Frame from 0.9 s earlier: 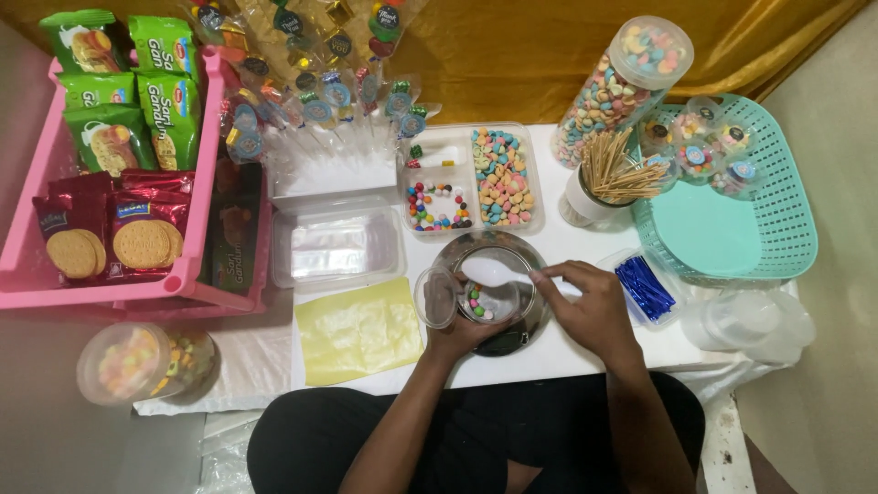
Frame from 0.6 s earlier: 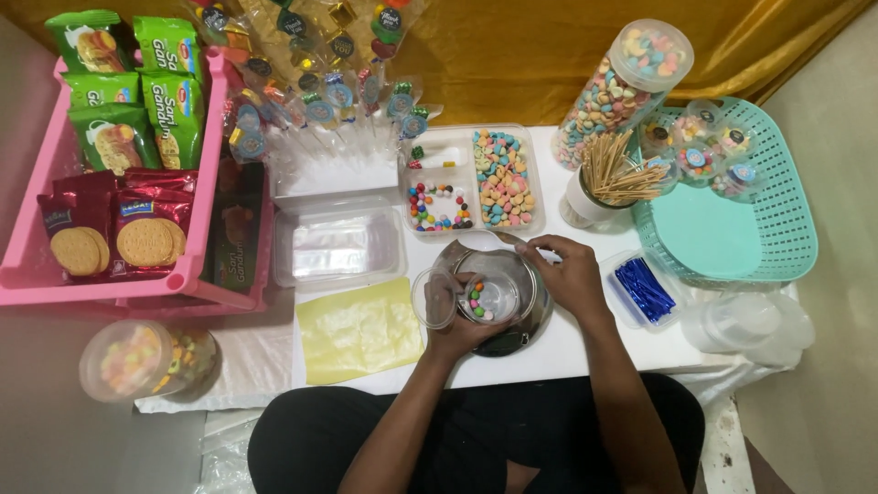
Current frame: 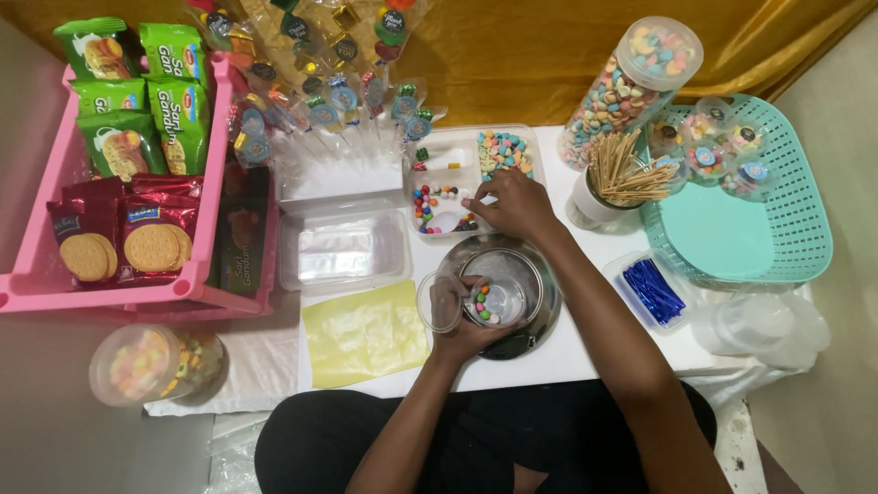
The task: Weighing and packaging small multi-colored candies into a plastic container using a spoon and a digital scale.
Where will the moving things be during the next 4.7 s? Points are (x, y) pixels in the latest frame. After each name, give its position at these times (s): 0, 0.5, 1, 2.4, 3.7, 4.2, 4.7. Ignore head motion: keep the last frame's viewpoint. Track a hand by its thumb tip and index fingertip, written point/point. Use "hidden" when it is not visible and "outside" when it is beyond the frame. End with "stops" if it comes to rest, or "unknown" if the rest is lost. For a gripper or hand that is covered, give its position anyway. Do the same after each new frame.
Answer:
white plastic spoon: (461, 214) (466, 214) (522, 276) (530, 298) (537, 301) (530, 300) (526, 302)
right hand: (470, 204)/(480, 204) (481, 206)/(490, 207) (540, 267)/(546, 272) (545, 304)/(559, 299) (546, 310)/(558, 301) (535, 309)/(548, 302) (534, 311)/(545, 303)

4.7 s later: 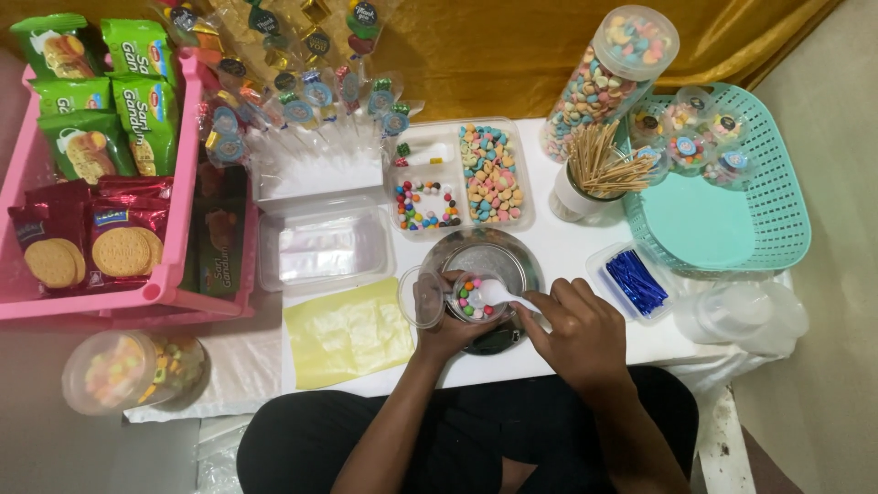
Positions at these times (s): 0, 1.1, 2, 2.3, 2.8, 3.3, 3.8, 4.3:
white plastic spoon: (508, 296) (449, 192) (436, 175) (442, 179) (468, 213) (497, 289) (505, 298) (511, 291)
spoonful of red and pink candies: hidden hidden hidden hidden (439, 213) (476, 287) hidden hidden
right hand: (516, 305)/(527, 298) (457, 186)/(474, 191) (449, 176)/(457, 180) (453, 170)/(462, 178) (487, 202)/(494, 214) (526, 283)/(526, 295) (529, 298)/(537, 309) (531, 297)/(551, 302)

